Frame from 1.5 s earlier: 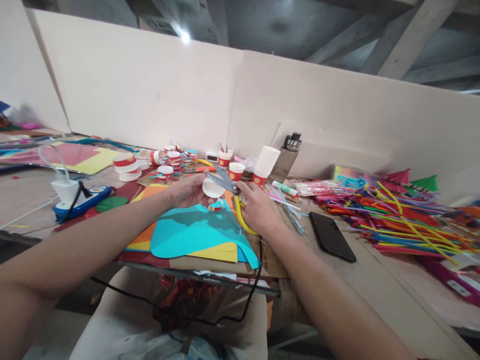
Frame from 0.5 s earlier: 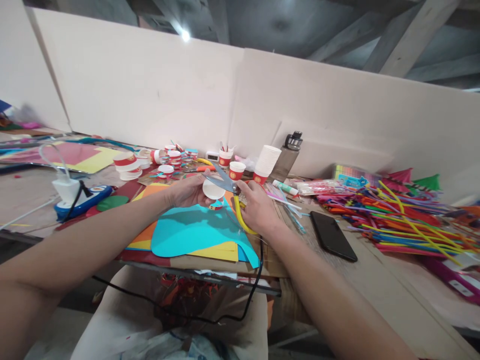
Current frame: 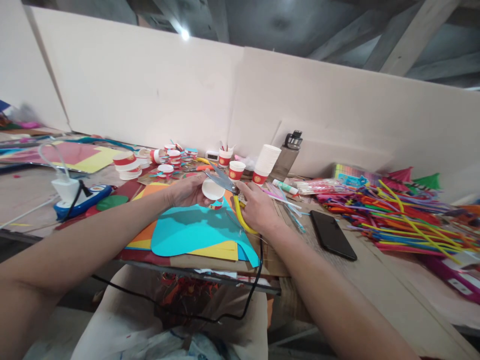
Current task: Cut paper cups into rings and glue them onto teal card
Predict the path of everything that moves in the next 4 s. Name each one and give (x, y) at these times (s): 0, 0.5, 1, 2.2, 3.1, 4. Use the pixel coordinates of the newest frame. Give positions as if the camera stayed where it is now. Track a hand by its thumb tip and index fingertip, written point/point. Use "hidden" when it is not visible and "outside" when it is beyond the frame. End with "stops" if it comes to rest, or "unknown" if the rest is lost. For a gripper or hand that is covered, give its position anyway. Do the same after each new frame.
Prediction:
yellow and red handled scissors: (235, 190) (244, 185) (239, 187) (236, 188) (236, 189) (245, 183)
left hand: (215, 176)/(220, 185) (218, 191)/(225, 173) (215, 179)/(223, 171) (211, 167)/(221, 188) (209, 165)/(220, 190) (214, 185)/(223, 174)
right hand: (235, 199)/(233, 184) (240, 190)/(240, 189) (234, 194)/(235, 180) (237, 199)/(235, 183) (237, 198)/(235, 183) (241, 189)/(240, 186)

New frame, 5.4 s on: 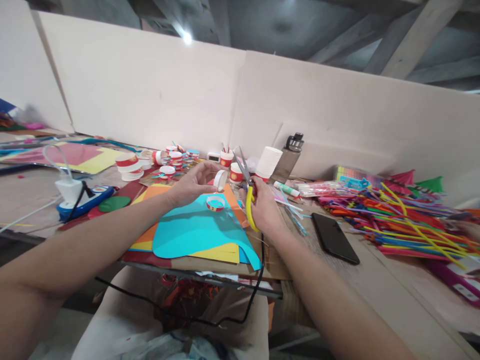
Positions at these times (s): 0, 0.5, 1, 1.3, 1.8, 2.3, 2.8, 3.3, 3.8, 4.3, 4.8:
yellow and red handled scissors: (248, 184) (247, 184) (247, 185) (246, 185) (242, 189) (240, 190) (240, 191) (239, 192) (238, 193) (238, 194) (236, 196)
white paper cup base: (221, 180) (222, 183) (221, 181) (221, 183) (221, 183) (220, 186) (217, 183) (216, 186) (215, 188) (213, 188) (212, 196)
left hand: (219, 191)/(220, 173) (220, 196)/(223, 174) (220, 192)/(221, 176) (220, 195)/(225, 173) (214, 182)/(225, 171) (212, 181)/(226, 175) (209, 177)/(223, 178) (207, 178)/(223, 184) (207, 177)/(221, 189) (205, 172)/(219, 191) (211, 185)/(218, 201)
right hand: (242, 190)/(245, 185) (240, 191)/(244, 184) (240, 190)/(244, 183) (239, 191)/(244, 184) (237, 196)/(240, 182) (238, 199)/(238, 184) (239, 199)/(238, 186) (239, 199)/(237, 186) (238, 200)/(235, 186) stops

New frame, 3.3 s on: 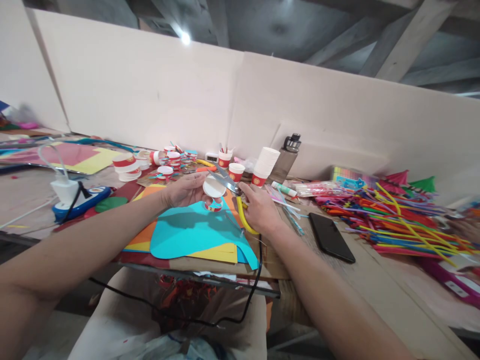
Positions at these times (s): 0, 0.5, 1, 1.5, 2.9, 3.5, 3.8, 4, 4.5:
yellow and red handled scissors: (237, 192) (236, 193) (236, 194) (234, 196) (246, 185) stops
white paper cup base: (214, 186) (213, 188) (211, 188) (210, 196) (210, 178) (212, 178) stops
left hand: (205, 178)/(220, 184) (205, 178)/(219, 189) (203, 173)/(217, 191) (209, 185)/(216, 202) (213, 189)/(217, 170) (215, 187)/(216, 170) (215, 189)/(218, 170) (215, 188)/(218, 169) (216, 185)/(217, 171)
right hand: (237, 199)/(235, 186) (236, 200)/(233, 186) (237, 202)/(233, 188) (236, 203)/(232, 190) (242, 192)/(242, 188) (245, 194)/(243, 186) (240, 192)/(243, 189) stops

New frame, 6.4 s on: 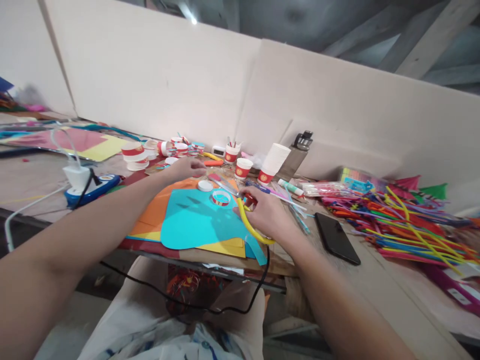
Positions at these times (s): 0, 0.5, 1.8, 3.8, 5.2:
yellow and red handled scissors: (239, 197) (250, 200) (248, 202) hidden (159, 195)
white paper cup base: (205, 185) (207, 184) (222, 196) hidden hidden
red and white paper cup ring: (221, 198) (221, 198) (221, 201) hidden (210, 181)
left hand: (208, 173)/(206, 172) (209, 189)/(216, 178) (222, 204)/(228, 193) (196, 133)/(197, 136) (222, 182)/(216, 179)
right hand: (240, 206)/(240, 195) (254, 208)/(256, 203) (252, 210)/(254, 203) unknown

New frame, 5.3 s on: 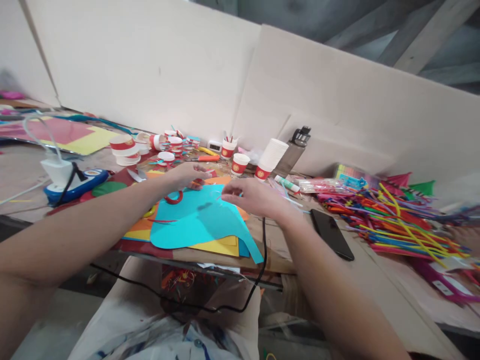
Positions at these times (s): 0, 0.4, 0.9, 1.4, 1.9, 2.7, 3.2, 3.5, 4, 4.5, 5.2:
red and white paper cup ring: (205, 176) (204, 175) (203, 173) (200, 166) (194, 150) (202, 155) (221, 183) stops
left hand: (218, 178)/(210, 175) (217, 178)/(206, 176) (217, 175)/(207, 169) (217, 173)/(206, 168) (208, 158)/(201, 155) (211, 167)/(204, 156) (213, 184)/(214, 176) (208, 184)/(207, 187) (206, 181)/(207, 182) (190, 181)/(185, 186) (184, 197)/(176, 201)
right hand: (223, 203)/(222, 204) (218, 211)/(215, 207) (235, 188)/(229, 194) (216, 182)/(213, 186) (212, 197)/(214, 207) (221, 175)/(220, 184) (233, 199)/(231, 200) (229, 214)/(227, 210) stops

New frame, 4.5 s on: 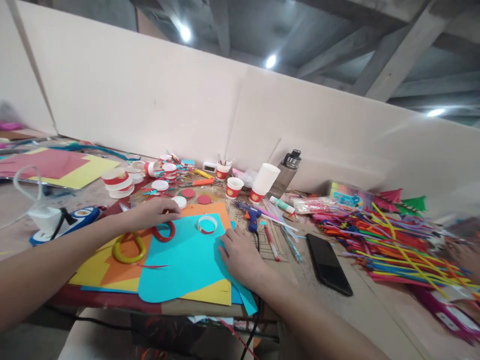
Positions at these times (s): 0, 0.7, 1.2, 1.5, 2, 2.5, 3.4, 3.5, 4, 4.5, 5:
red and white paper cup ring: (207, 224) (207, 224) (207, 224) (207, 224) (217, 224) (216, 223) (227, 221) (226, 222) (229, 222) (223, 219) (229, 222)
left hand: (180, 216)/(176, 220) (174, 233)/(166, 238) (195, 218)/(188, 221) (210, 212)/(207, 212) (216, 232)/(218, 216) (215, 236)/(218, 220) (219, 227)/(231, 221) (219, 233)/(234, 224) (217, 245)/(237, 231) (219, 226)/(228, 209) (221, 235)/(229, 219)
right hand: (220, 248)/(222, 246) (221, 247)/(221, 246) (228, 244)/(229, 247) (232, 239)/(232, 242) (226, 244)/(224, 249) (225, 244)/(224, 247) (233, 227)/(228, 223) (232, 228)/(226, 223) (232, 229)/(232, 233) (231, 229)/(231, 234) (225, 235)/(224, 238)

